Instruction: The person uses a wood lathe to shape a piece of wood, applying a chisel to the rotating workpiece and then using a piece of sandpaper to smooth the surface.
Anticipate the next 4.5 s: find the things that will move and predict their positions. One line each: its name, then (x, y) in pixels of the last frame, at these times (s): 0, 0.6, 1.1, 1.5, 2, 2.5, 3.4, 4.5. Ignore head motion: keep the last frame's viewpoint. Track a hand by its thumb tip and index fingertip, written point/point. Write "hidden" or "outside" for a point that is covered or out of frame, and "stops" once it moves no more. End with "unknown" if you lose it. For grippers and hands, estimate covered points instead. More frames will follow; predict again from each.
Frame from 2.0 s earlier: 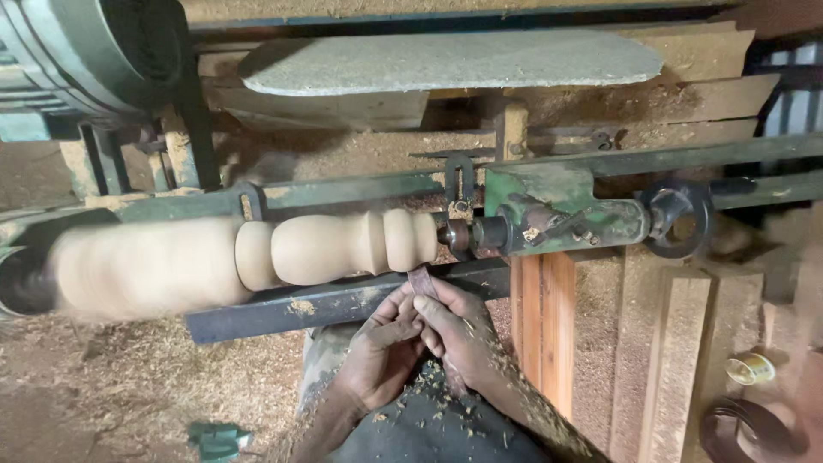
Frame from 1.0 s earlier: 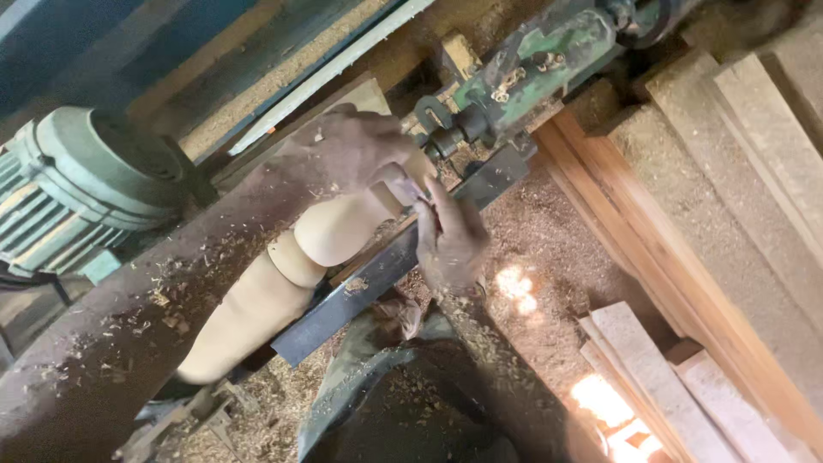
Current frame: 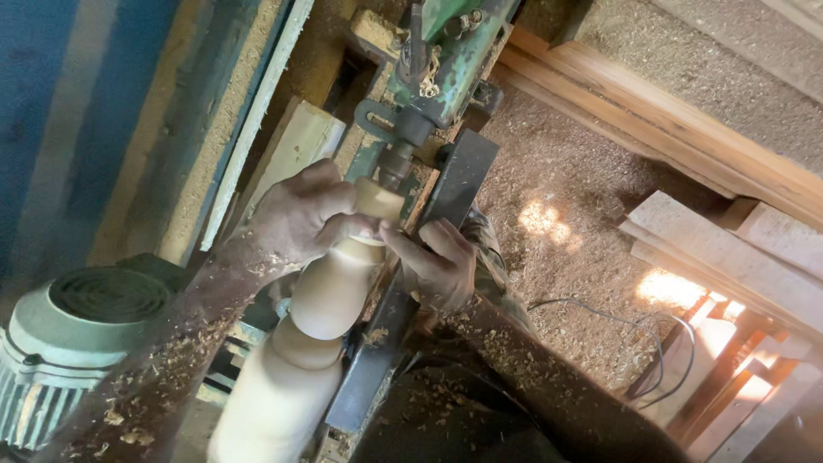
folded sandpaper strip: (373, 237) (387, 232) (386, 199) (390, 220) (381, 213) (376, 198) (375, 210) (354, 232)
left hand: (365, 223)/(363, 210) (381, 230)/(372, 216) (376, 190)/(350, 183) (372, 208)/(346, 204) (369, 202)/(341, 202) (363, 192)/(337, 189) (363, 203)/(340, 184) (344, 233)/(327, 214)
right hand: (378, 254)/(385, 228) (394, 248)/(404, 218) (409, 219)/(403, 198) (406, 229)/(406, 216) (395, 219)/(397, 208) (396, 220)/(392, 197) (393, 212)/(390, 197) (370, 242)/(354, 235)

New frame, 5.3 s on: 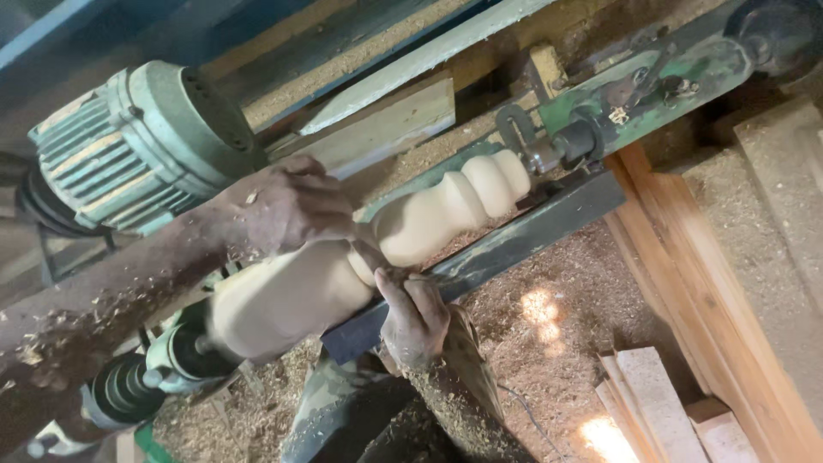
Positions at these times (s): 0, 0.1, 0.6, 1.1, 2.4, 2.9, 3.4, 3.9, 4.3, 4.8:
folded sandpaper strip: (369, 256) (363, 252) (358, 270) (368, 264) (372, 251) (445, 226) (422, 284) (376, 251) (370, 253) (385, 229)
left hand: (335, 241)/(351, 235) (329, 244)/(347, 238) (302, 242)/(339, 244) (359, 250)/(342, 225) (365, 246)/(352, 225) (422, 260)/(435, 216) (408, 283)/(417, 278) (375, 239)/(357, 222) (363, 250)/(354, 224) (363, 220)/(374, 214)
right hand: (393, 281)/(381, 269) (389, 280)/(382, 269) (389, 295)/(385, 281) (384, 289)/(374, 276) (397, 296)/(383, 275) (414, 302)/(433, 272) (438, 284)/(444, 272) (377, 280)/(375, 263) (384, 274)/(376, 261) (410, 257)/(413, 242)

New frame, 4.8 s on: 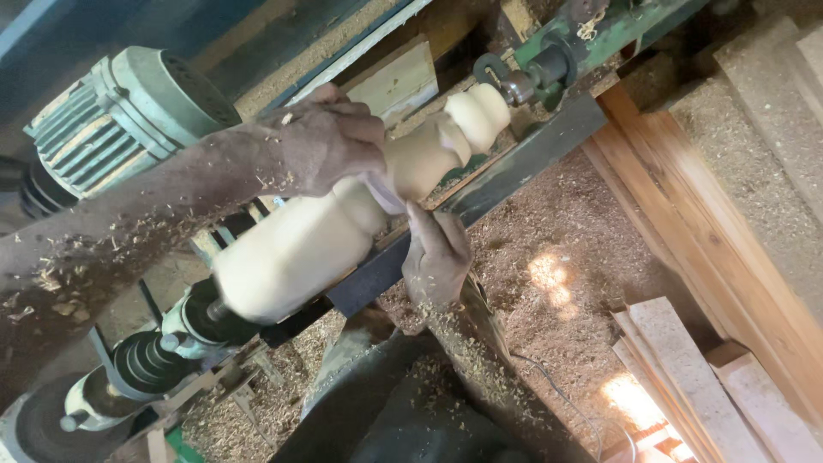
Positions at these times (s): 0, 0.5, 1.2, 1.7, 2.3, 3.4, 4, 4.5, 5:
folded sandpaper strip: (385, 194) (386, 204) (381, 203) (396, 172) (471, 112) (565, 180) (563, 111) (557, 88) (372, 66)
turned wooden leg: (360, 206) (360, 206) (360, 206) (360, 206) (360, 206) (360, 206) (360, 206) (360, 206) (413, 202)
left hand: (362, 188)/(372, 180) (353, 195)/(360, 188) (352, 185)/(354, 177) (389, 148)/(386, 139) (466, 87)/(462, 79) outside (503, 118)/(550, 109) (512, 99)/(544, 84) (381, 117)/(371, 68)
right hand: (413, 221)/(414, 202) (411, 222)/(402, 207) (407, 223)/(400, 207) (412, 210)/(401, 182) (484, 147)/(494, 123) (577, 233)/(587, 214) (563, 131)/(561, 117) (569, 101)/(568, 87) (462, 216)/(450, 164)

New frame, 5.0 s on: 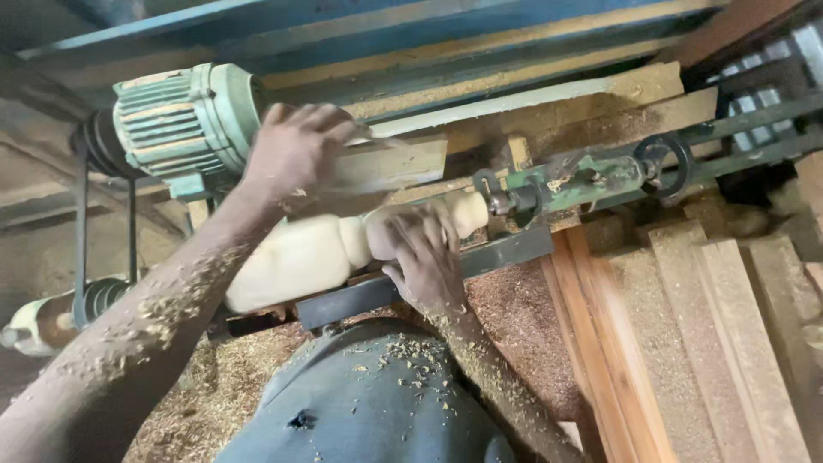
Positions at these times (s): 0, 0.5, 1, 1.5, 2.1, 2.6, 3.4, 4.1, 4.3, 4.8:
folded sandpaper strip: (360, 132) (78, 293) (90, 377) (169, 410) (177, 411) hidden hidden hidden hidden hidden
turned wooden leg: (355, 242) (353, 236) (343, 236) (354, 233) (344, 241) (354, 232) (333, 240) (358, 225) (361, 220) (370, 225)
left hand: (352, 168)/(359, 133) (53, 337)/(54, 310) (77, 418)/(76, 396) (153, 443)/(152, 429) (168, 447)/(166, 435) outside (269, 252)/(258, 237) (444, 181)/(418, 166) (447, 182)/(418, 172) (456, 271)/(431, 243)
right hand: (388, 269)/(392, 224) (372, 267)/(356, 221) (365, 266)/(350, 223) (414, 242)/(412, 202) (435, 230)/(430, 213) (417, 180)/(439, 203) (626, 129)/(648, 133) (645, 154)/(651, 156) (647, 144)/(654, 150) (663, 153)/(660, 150)

